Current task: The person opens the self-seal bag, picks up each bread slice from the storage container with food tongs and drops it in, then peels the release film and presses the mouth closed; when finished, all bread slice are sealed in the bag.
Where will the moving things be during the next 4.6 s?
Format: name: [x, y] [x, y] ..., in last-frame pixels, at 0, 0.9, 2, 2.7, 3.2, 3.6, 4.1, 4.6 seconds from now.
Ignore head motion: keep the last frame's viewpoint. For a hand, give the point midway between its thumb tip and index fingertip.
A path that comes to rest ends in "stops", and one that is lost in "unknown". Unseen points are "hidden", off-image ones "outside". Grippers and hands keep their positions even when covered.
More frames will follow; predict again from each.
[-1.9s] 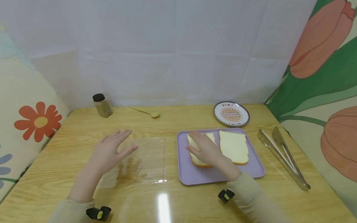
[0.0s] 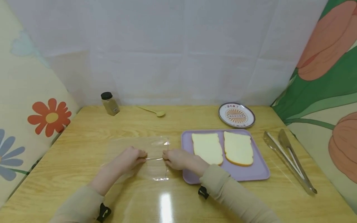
clear self-seal plastic bag: [138, 159] [137, 159] [136, 158] [136, 153] [136, 151] [138, 153] [139, 156] [139, 158]
left hand: [134, 160] [134, 157] [133, 152] [128, 147] [130, 150] stops
right hand: [156, 161] [155, 161] [149, 158] [148, 157] [138, 154] [139, 156] [138, 157] unknown

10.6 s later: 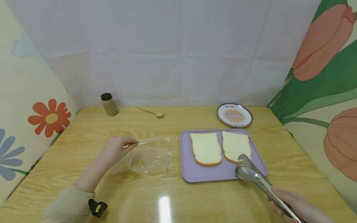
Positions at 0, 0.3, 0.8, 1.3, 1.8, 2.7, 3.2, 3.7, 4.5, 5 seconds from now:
metal food tongs: [267, 188] [262, 186] [259, 184] [258, 181] [254, 169] [254, 164] [258, 159] [239, 162] [212, 164] [207, 164]
white bread slice: [237, 147] [237, 147] [238, 146] [239, 145] [239, 144] [240, 141] [242, 132] [213, 142] [182, 153] [176, 159]
right hand: [257, 193] [250, 190] [246, 191] [245, 186] [239, 171] [240, 166] [243, 163] [230, 169] [202, 168] [198, 167]

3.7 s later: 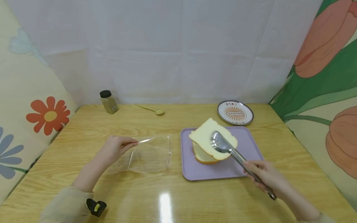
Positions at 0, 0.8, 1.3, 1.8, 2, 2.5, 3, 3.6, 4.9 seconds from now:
metal food tongs: [240, 160] [212, 162] [208, 163] [202, 161] [202, 161] [200, 160] [198, 161] [196, 162] [189, 160]
white bread slice: [213, 140] [182, 151] [177, 157] [170, 157] [169, 156] [168, 158] [167, 158] [165, 160] [157, 158]
left hand: [128, 143] [128, 143] [129, 144] [129, 146] [128, 146] [130, 147] [132, 146] [132, 149] [135, 147]
right hand: [231, 167] [203, 166] [199, 166] [193, 163] [193, 163] [192, 163] [190, 163] [187, 164] [182, 162]

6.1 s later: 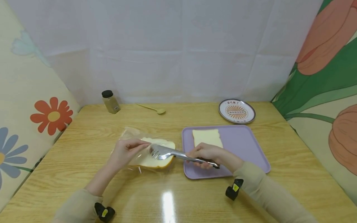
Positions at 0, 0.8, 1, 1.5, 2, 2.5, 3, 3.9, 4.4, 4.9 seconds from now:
clear self-seal plastic bag: [141, 152] [140, 152] [139, 153] [139, 153] [136, 155] stops
metal food tongs: [184, 157] [178, 156] [178, 156] [177, 156] [175, 159] [176, 159] [172, 162] [174, 161] [173, 160] [172, 158]
white bread slice: [153, 153] [148, 150] [149, 151] [147, 153] [144, 155] [144, 157] [141, 159] [141, 160] [140, 158] [140, 156]
right hand: [176, 159] [170, 159] [170, 158] [170, 160] [167, 161] [168, 162] [164, 164] [167, 163] [165, 162] [164, 161]

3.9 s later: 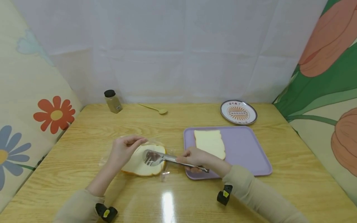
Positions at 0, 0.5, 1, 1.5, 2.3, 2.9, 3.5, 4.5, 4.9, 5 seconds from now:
metal food tongs: [176, 161] [174, 160] [174, 158] [179, 158] [194, 159] [240, 168] [259, 182] [239, 185] [237, 180] [234, 178]
right hand: [169, 164] [166, 162] [166, 161] [172, 161] [186, 162] [228, 171] [248, 186] [229, 192] [225, 186] [222, 183]

